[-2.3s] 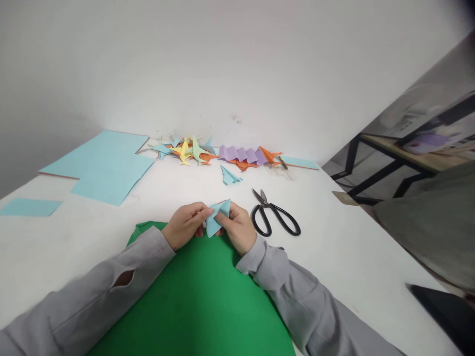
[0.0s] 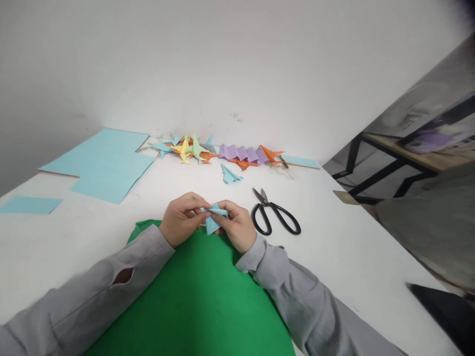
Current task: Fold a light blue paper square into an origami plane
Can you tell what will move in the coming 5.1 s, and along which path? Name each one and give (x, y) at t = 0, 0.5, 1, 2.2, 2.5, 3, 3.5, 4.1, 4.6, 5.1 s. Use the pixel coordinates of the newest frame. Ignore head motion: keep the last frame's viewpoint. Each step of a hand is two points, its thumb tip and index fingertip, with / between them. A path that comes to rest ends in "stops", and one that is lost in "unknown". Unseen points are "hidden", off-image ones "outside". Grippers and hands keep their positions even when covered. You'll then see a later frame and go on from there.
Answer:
left hand: (211, 214)/(213, 208) (209, 212)/(210, 215) (211, 215)/(217, 220) (216, 219)/(209, 208) (219, 227)/(214, 205) (211, 206)/(208, 209) (213, 209)/(208, 210) (212, 208)/(207, 212) (212, 206)/(204, 216) (210, 214)/(209, 205)
right hand: (209, 212)/(211, 212) (208, 214)/(209, 214) (207, 220)/(206, 218) (211, 209)/(212, 210) (211, 208)/(214, 210) (220, 202)/(215, 202) (219, 202)/(213, 209) (215, 205)/(206, 209) (217, 204)/(206, 205) (208, 217)/(206, 211)

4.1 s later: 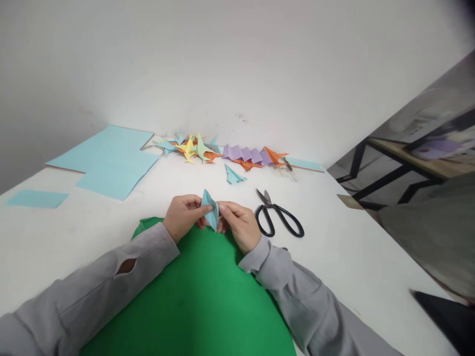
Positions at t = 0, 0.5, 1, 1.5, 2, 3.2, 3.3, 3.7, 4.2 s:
left hand: (216, 207)/(210, 211) (216, 205)/(208, 214) (214, 213)/(212, 204) (213, 209)/(215, 209) (205, 196)/(205, 190) (214, 210)/(208, 202) (214, 209)/(208, 201) (218, 213)/(212, 206) (216, 213)/(211, 206)
right hand: (219, 204)/(210, 208) (222, 203)/(209, 204) (212, 216)/(210, 210) (210, 218)/(210, 212) (213, 215)/(215, 208) (212, 212)/(212, 211) (212, 212)/(213, 211) (213, 212)/(215, 213) (215, 209)/(216, 215)

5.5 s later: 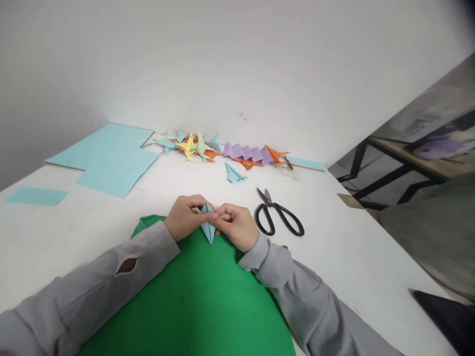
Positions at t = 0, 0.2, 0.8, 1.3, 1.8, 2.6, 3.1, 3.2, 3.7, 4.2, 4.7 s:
light blue folded paper: (209, 223) (209, 225) (208, 224) (209, 224) (211, 215) (208, 207) (208, 205) (208, 205) (205, 202) (209, 201) (213, 204)
left hand: (220, 215)/(216, 213) (219, 211)/(214, 215) (214, 203)/(215, 209) (214, 202)/(213, 206) (217, 207)/(212, 207) (215, 205)/(211, 206) (216, 204)/(210, 206) (217, 206)/(211, 208) (220, 213)/(211, 213) (209, 189)/(208, 215) (214, 199)/(211, 215)
right hand: (207, 220)/(214, 221) (206, 218)/(214, 221) (205, 218)/(215, 221) (205, 219)/(214, 221) (206, 218)/(214, 216) (207, 217)/(210, 224) (203, 218)/(212, 230) (204, 218)/(214, 232) (206, 218)/(208, 230) (207, 216)/(216, 231) (209, 215)/(216, 228)

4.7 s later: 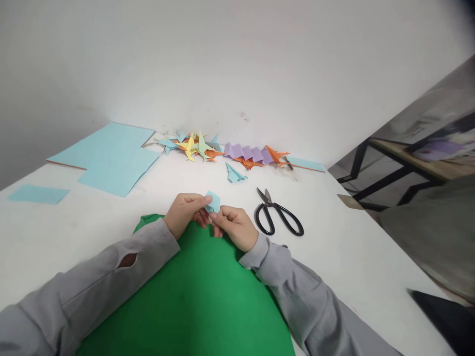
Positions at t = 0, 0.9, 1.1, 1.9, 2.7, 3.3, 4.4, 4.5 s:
light blue folded paper: (213, 203) (207, 205) (207, 206) (217, 215) (213, 211) (215, 221) (220, 216) (220, 215)
left hand: (215, 198)/(211, 213) (218, 206)/(211, 213) (218, 203)/(211, 210) (222, 213)/(212, 220) (218, 203)/(215, 210) (221, 216)/(215, 221) (219, 213)/(211, 224) (218, 212)/(207, 224)
right hand: (209, 214)/(215, 226) (205, 218)/(210, 232) (205, 218)/(212, 232) (218, 205)/(218, 225) (217, 204)/(216, 226) (216, 205)/(218, 214) (222, 199)/(224, 210) (223, 198)/(224, 210)

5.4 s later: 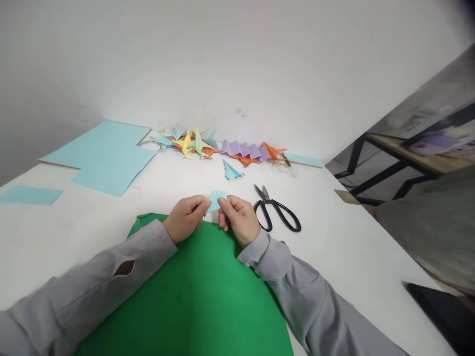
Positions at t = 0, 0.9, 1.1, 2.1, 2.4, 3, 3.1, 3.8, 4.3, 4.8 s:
light blue folded paper: (216, 201) (212, 206) (214, 204) (217, 205) (219, 208) (213, 206) (212, 207) (205, 200) stops
left hand: (211, 201)/(203, 216) (219, 214)/(218, 228) (219, 213)/(210, 227) (218, 211)/(209, 225) (219, 217)/(211, 229) (211, 207)/(214, 196) (209, 208)/(214, 196) (199, 200)/(204, 190) (205, 196)/(204, 194) (204, 194)/(207, 187)
right hand: (219, 197)/(221, 213) (212, 206)/(215, 221) (214, 203)/(219, 220) (221, 195)/(220, 206) (218, 198)/(220, 208) (219, 202)/(220, 196) (219, 203)/(218, 196) (213, 193)/(206, 193) (211, 200)/(207, 194) (212, 193)/(213, 192)

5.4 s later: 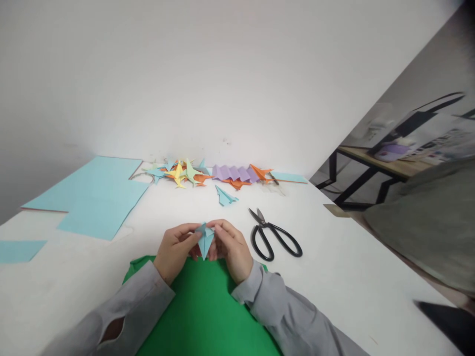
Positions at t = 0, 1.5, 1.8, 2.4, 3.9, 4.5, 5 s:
left hand: (205, 232)/(207, 230) (206, 231)/(199, 243) (206, 231)/(198, 244) (203, 235)/(207, 232) (199, 225)/(200, 238) (197, 223)/(197, 241) (203, 233)/(197, 245)
right hand: (215, 224)/(206, 228) (204, 233)/(210, 243) (204, 232)/(211, 243) (219, 219)/(212, 238) (196, 241)/(196, 248) (200, 238)/(209, 253) (208, 228)/(213, 245)

